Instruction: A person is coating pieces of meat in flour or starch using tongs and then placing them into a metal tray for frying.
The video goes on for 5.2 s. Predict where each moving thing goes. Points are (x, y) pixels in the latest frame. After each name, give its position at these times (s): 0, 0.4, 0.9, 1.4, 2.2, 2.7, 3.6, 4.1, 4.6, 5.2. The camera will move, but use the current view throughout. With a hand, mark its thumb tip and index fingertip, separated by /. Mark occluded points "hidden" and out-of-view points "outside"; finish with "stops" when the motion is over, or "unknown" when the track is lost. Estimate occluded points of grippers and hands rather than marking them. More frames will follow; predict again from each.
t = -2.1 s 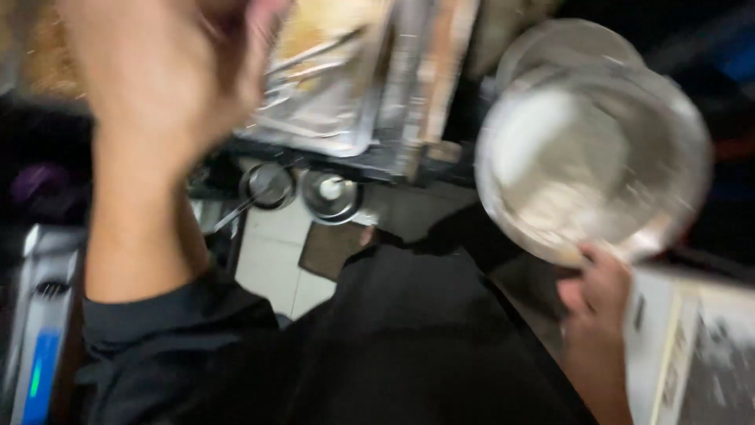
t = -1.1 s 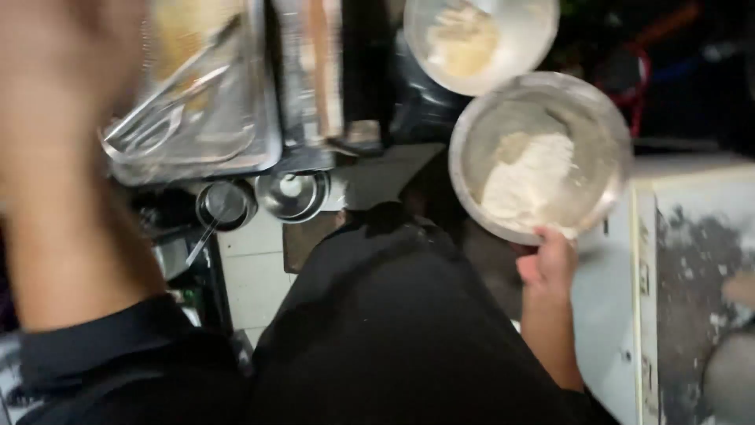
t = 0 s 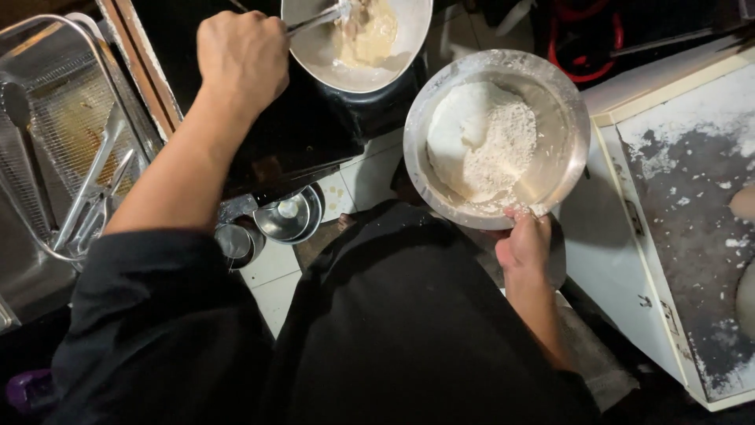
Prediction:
steel bowl of flour: (497, 139) (481, 114) (453, 85) (433, 88) (395, 117) (392, 108) (354, 96) (365, 88) (407, 107) (437, 142)
metal tongs with floury tips: (309, 22) (267, 3) (254, 13) (353, 64) (362, 123) (343, 111) (247, 144) hidden hidden hidden
piece of battered meat: (350, 9) (373, 37) (402, 72) (433, 109) (404, 81) (383, 59) (323, 89) hidden hidden hidden
left hand: (264, 51)/(267, 61) (256, 7)/(240, 20) (241, 32)/(218, 43) (327, 78)/(305, 80) (345, 130)/(319, 140) (313, 131)/(300, 122) (215, 184)/(210, 175) unknown
right hand: (509, 220)/(516, 199) (504, 196)/(501, 188) (476, 162)/(478, 152) (460, 160)/(466, 144) (433, 186)/(440, 172) (429, 181)/(433, 154) (400, 165)/(413, 148) (408, 165)/(411, 151) (452, 176)/(445, 172) (458, 209)/(474, 177)

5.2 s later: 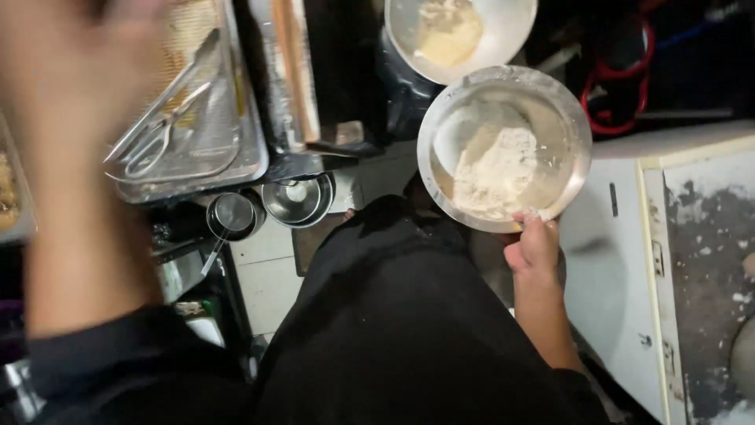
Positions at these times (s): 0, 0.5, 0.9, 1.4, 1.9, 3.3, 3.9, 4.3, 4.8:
steel bowl of flour: (504, 150) (535, 176) (553, 168) (548, 177) (547, 156) (501, 120) (499, 120) (487, 103) (463, 102)
metal tongs with floury tips: hidden (420, 21) outside (459, 33) outside (482, 101) (474, 101) (433, 62) (430, 148)
piece of battered meat: hidden (441, 15) (472, 9) (488, 31) hidden hidden (528, 99) (507, 49) (481, 148)
left hand: (149, 8)/(134, 7) (393, 18)/(390, 25) (407, 0)/(387, 6) (437, 31)/(424, 28) outside (451, 115)/(429, 106) (435, 112)/(433, 109) (395, 87)/(383, 86) (395, 165)/(381, 166)
right hand: (513, 217)/(530, 190) (545, 242)/(553, 222) (558, 231)/(564, 212) (553, 240)/(563, 220) (549, 222)/(558, 205) (524, 185)/(533, 182) (510, 179)/(521, 178) (503, 176)/(511, 157) (481, 167)/(497, 164)

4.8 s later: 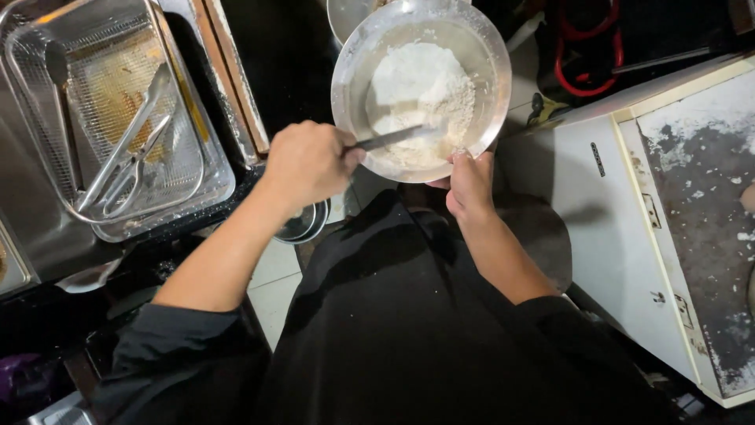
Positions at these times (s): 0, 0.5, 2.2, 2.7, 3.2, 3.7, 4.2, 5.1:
steel bowl of flour: (420, 90) (411, 78) (495, 112) (519, 137) (527, 114) (501, 91) (477, 80) (450, 94)
metal tongs with floury tips: (389, 138) (336, 89) hidden (370, 4) outside outside (428, 32) (407, 78)
piece of battered meat: (439, 130) (385, 51) hidden hidden hidden hidden hidden hidden
piece of battered meat: hidden hidden hidden outside outside (447, 21) (478, 75) (463, 58)
left hand: (358, 161)/(345, 164) (303, 114)/(288, 116) (123, 20)/(103, 38) (345, 16)/(340, 2) outside outside (390, 51)/(345, 51) (381, 90)/(362, 96)
right hand: (449, 150)/(467, 144) (444, 146)/(450, 131) (504, 184)/(522, 165) (535, 212)/(534, 203) (542, 185)/(547, 167) (516, 163)/(520, 152) (503, 148)/(505, 151) (481, 164)/(487, 160)

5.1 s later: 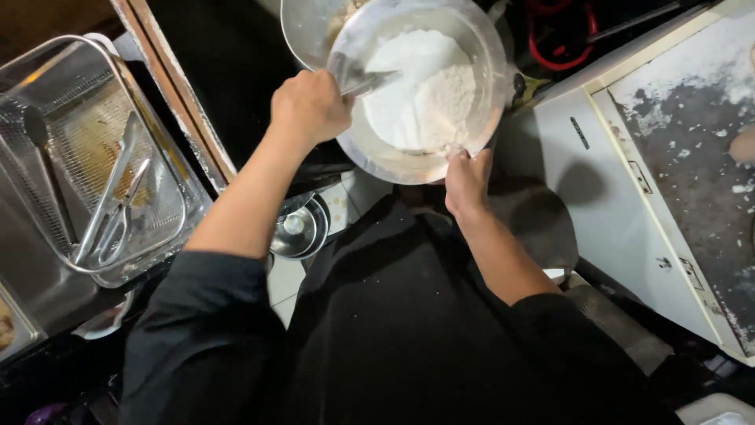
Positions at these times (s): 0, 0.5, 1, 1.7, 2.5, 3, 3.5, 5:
steel bowl of flour: (418, 90) (412, 90) (414, 92) (407, 92) (463, 77) (401, 101) (394, 95) (437, 136)
metal tongs with floury tips: (368, 83) (345, 77) (377, 122) (368, 86) (361, 109) (368, 112) (311, 96) hidden
piece of battered meat: (412, 57) (405, 49) (442, 107) hidden hidden hidden (367, 51) hidden
left hand: (344, 99)/(328, 107) (327, 95)/(318, 92) (347, 140)/(333, 142) (356, 114)/(337, 117) (334, 140)/(319, 140) (347, 130)/(326, 129) (276, 138)/(266, 130) outside
right hand: (460, 154)/(465, 149) (452, 154)/(461, 146) (443, 150)/(467, 143) (456, 151)/(472, 140) (467, 130)/(483, 121) (449, 162)/(466, 148) (436, 151)/(470, 114) (455, 193)/(442, 175)

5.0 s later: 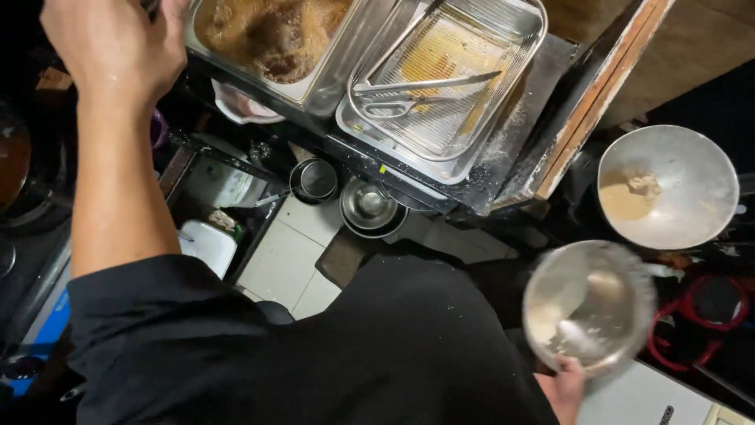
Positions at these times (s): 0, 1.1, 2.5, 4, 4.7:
steel bowl of flour: (589, 309) (583, 324) (722, 314) (662, 283) (659, 289)
metal tongs with floury tips: hidden (637, 145) (723, 179) (661, 287) (641, 261)
piece of battered meat: hidden hidden outside (715, 325) (670, 285)
left hand: outside (600, 152)/(559, 144) (694, 168)/(664, 161) (635, 275)/(614, 264) (612, 249)/(584, 238)
right hand: (554, 353)/(553, 330) (548, 372)/(548, 361) (695, 376)/(695, 353) (637, 338)/(640, 334) (629, 350)/(635, 333)

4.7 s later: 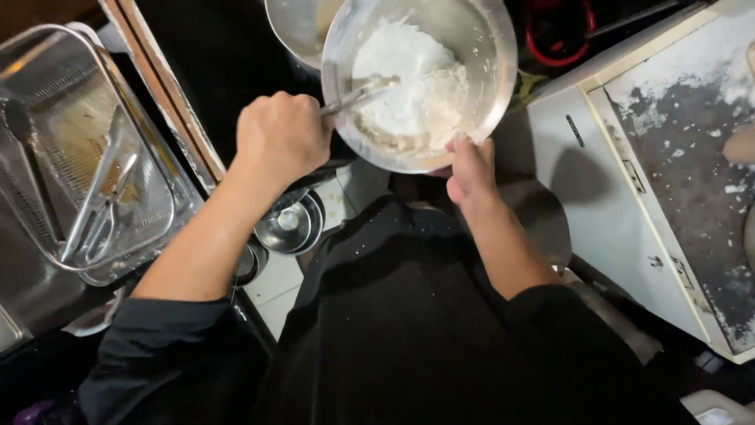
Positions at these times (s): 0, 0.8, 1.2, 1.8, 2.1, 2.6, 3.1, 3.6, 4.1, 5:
steel bowl of flour: (419, 77) (376, 76) (371, 76) (423, 85) (442, 86) (473, 98) (458, 105) (481, 129) (482, 101) (423, 78)
metal tongs with floury tips: (352, 98) (321, 88) (171, 130) outside outside outside (34, 56) (334, 14) outside (333, 60)
piece of battered meat: (389, 86) (363, 67) (232, 65) outside hidden hidden hidden hidden hidden hidden
piece of battered meat: hidden hidden hidden (340, 4) (340, 4) (340, 4) outside outside (385, 15) (438, 55)
left hand: (324, 119)/(299, 139) (279, 113)/(269, 123) (132, 170)/(128, 174) outside outside outside (37, 83)/(42, 117) (316, 30)/(304, 34) (281, 9)/(266, 29) (305, 98)/(286, 105)
right hand: (450, 146)/(454, 120) (426, 145)/(427, 113) (424, 140)/(425, 121) (470, 140)/(467, 144) (478, 148)/(484, 132) (506, 157)/(506, 157) (486, 167)/(490, 146) (503, 191)/(508, 171) (508, 169)/(510, 147) (461, 135)/(476, 117)

